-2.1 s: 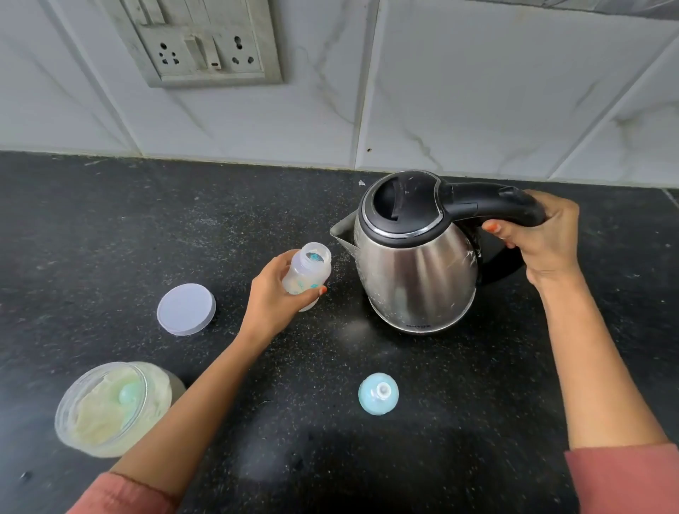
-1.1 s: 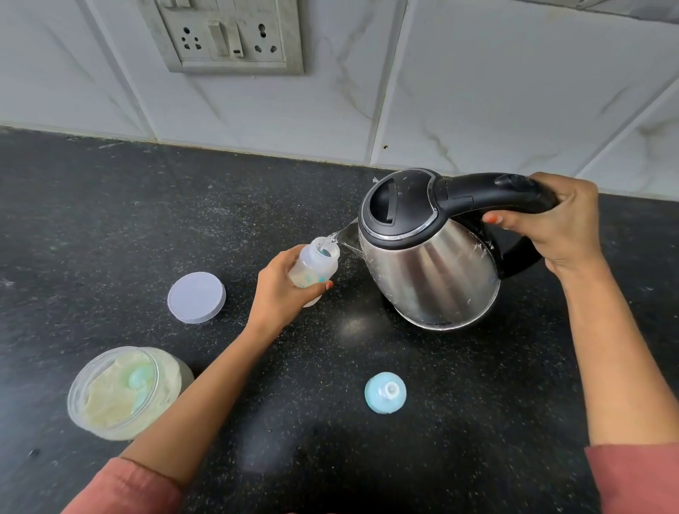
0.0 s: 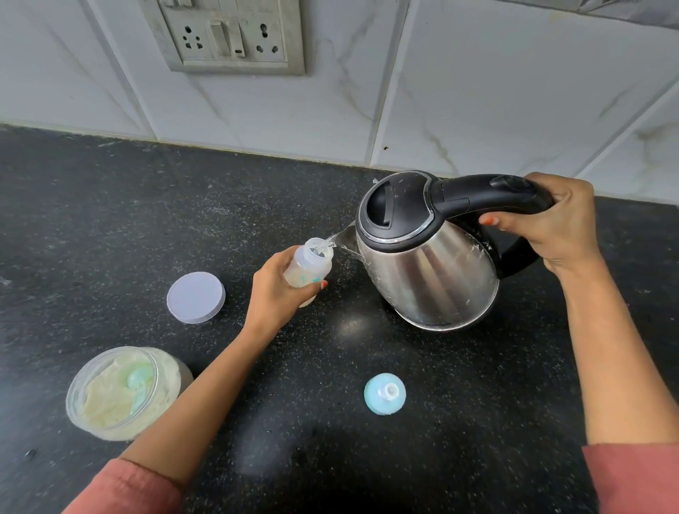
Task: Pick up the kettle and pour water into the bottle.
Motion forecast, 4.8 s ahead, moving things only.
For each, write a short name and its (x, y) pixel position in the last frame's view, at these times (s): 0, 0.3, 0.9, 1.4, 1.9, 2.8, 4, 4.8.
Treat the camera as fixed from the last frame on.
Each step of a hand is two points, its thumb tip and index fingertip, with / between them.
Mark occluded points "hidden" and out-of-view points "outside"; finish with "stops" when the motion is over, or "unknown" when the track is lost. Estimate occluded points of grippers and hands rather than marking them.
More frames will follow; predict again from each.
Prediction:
steel electric kettle with black handle: (429, 253) (429, 254) (429, 253) (428, 254) (428, 255) (429, 256) (492, 256) (488, 268)
clear plastic baby bottle: (308, 270) (307, 270) (309, 270) (310, 270) (310, 270) (312, 270) (331, 277) (340, 304)
left hand: (323, 283)/(303, 246) (323, 284)/(303, 246) (325, 284)/(304, 245) (324, 282)/(302, 245) (324, 282)/(303, 245) (328, 282)/(307, 243) (348, 287)/(326, 248) (359, 319)/(336, 271)
right hand: (488, 210)/(489, 181) (487, 211)/(489, 180) (488, 210)/(488, 185) (483, 211)/(485, 183) (482, 212)/(485, 178) (484, 213)/(487, 183) (588, 224)/(575, 215) (566, 246)/(578, 220)

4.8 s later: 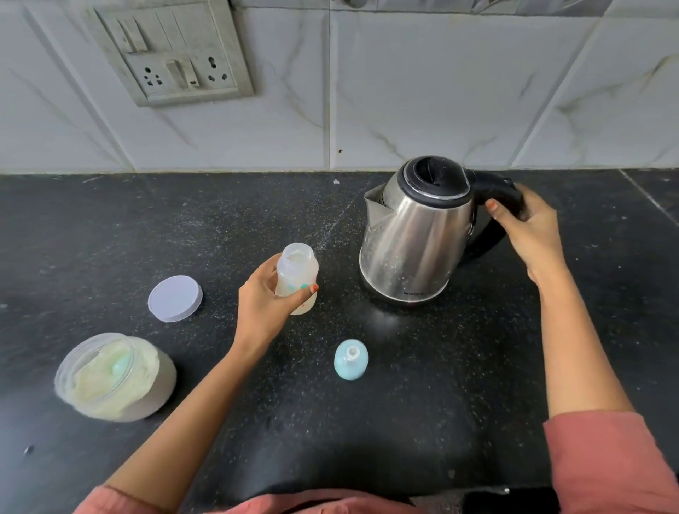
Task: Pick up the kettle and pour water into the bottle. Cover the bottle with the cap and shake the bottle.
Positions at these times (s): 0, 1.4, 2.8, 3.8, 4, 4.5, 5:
steel electric kettle with black handle: (422, 231) (404, 237) stops
clear plastic baby bottle: (297, 279) (272, 360) (269, 368) (271, 367) (271, 367) (269, 367) (260, 371)
blue bottle cap with clear dome: (351, 359) (292, 335) (264, 343) (266, 346) (265, 343) (264, 348) (266, 343)
left hand: (315, 289)/(291, 251) (291, 376)/(271, 336) stops
right hand: (486, 202)/(495, 180) (283, 354)/(279, 303) (233, 347)/(259, 302) (267, 351)/(243, 320) (247, 351)/(253, 312) (260, 364)/(242, 327) (246, 364)/(260, 305)

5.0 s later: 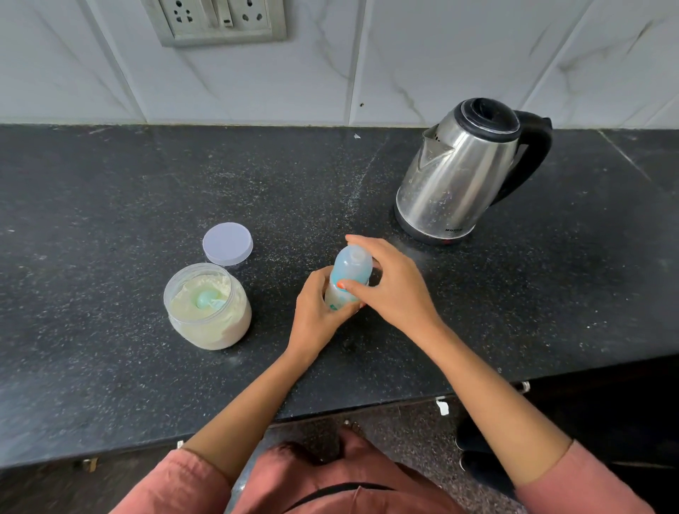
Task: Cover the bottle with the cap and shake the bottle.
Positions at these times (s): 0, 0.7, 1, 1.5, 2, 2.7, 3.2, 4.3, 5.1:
clear plastic baby bottle: (342, 296) (352, 289) (402, 263) (372, 300) (373, 307) (386, 287) (377, 305) (373, 305) (359, 321)
blue bottle cap with clear dome: (352, 267) (375, 254) (450, 239) (406, 257) (407, 255) (431, 246) (420, 259) (420, 262) (388, 264)
left hand: (362, 300)/(343, 269) (313, 303)/(299, 265) (307, 299)/(291, 269) stops
right hand: (339, 285)/(345, 233) (343, 287)/(359, 263) (427, 246)/(415, 236) (387, 276)/(374, 270) (382, 284)/(379, 272) (401, 264)/(397, 259) (389, 280)/(387, 273) (386, 283)/(387, 271) (367, 298)/(365, 282)

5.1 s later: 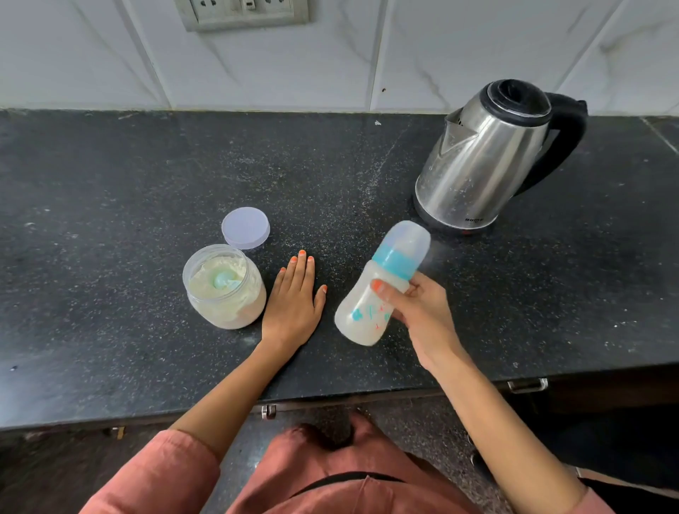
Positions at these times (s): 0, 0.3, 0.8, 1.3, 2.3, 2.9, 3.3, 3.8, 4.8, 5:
clear plastic baby bottle: (370, 306) (395, 278) (391, 291) (430, 252) (393, 292) (395, 282) (390, 294) (405, 290) (385, 308) (416, 272)
blue bottle cap with clear dome: (402, 250) (445, 236) (428, 236) (490, 237) (431, 237) (439, 233) (431, 239) (444, 235) (418, 251) (472, 238)
right hand: (379, 283)/(378, 267) (412, 250)/(411, 243) (406, 261)/(402, 251) (452, 236)/(447, 228) (408, 262)/(404, 253) (403, 256)/(404, 244) (397, 269)/(399, 254) (416, 261)/(414, 249) (380, 284)/(391, 267) (435, 245)/(434, 241)

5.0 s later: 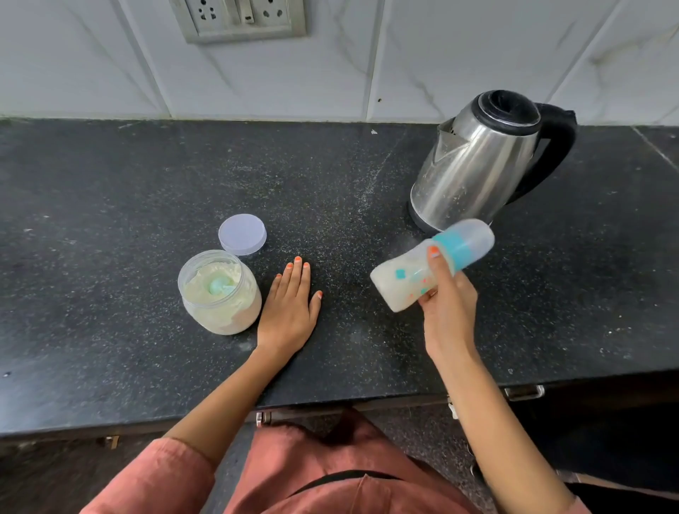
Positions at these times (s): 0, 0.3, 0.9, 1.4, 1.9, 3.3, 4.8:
clear plastic baby bottle: (408, 278) (388, 297) (381, 308) (396, 296) (419, 270) (398, 284) (406, 285)
blue bottle cap with clear dome: (464, 244) (430, 249) (420, 255) (439, 249) (477, 248) (447, 241) (457, 249)
right hand: (427, 250)/(427, 246) (407, 265)/(399, 261) (394, 278)/(390, 270) (417, 265)/(408, 260) (441, 247)/(441, 241) (422, 253)/(414, 248) (426, 256)/(424, 252)

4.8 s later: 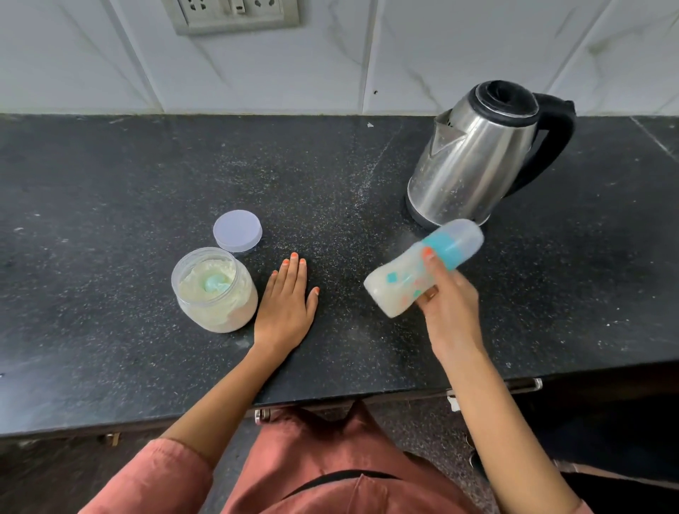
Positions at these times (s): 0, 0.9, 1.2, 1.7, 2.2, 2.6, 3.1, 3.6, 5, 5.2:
clear plastic baby bottle: (403, 281) (394, 280) (407, 271) (384, 294) (370, 323) (369, 331) (397, 286) (402, 273) (391, 286) (370, 311)
blue bottle cap with clear dome: (454, 244) (447, 246) (463, 242) (435, 256) (401, 267) (395, 275) (447, 249) (459, 248) (439, 248) (407, 258)
right hand: (423, 252)/(421, 247) (411, 254)/(411, 248) (429, 245)/(429, 240) (402, 265)/(402, 263) (374, 291)/(376, 286) (372, 299)/(374, 294) (419, 257)/(417, 254) (424, 252)/(423, 247) (414, 256)/(410, 251) (381, 280)/(380, 272)

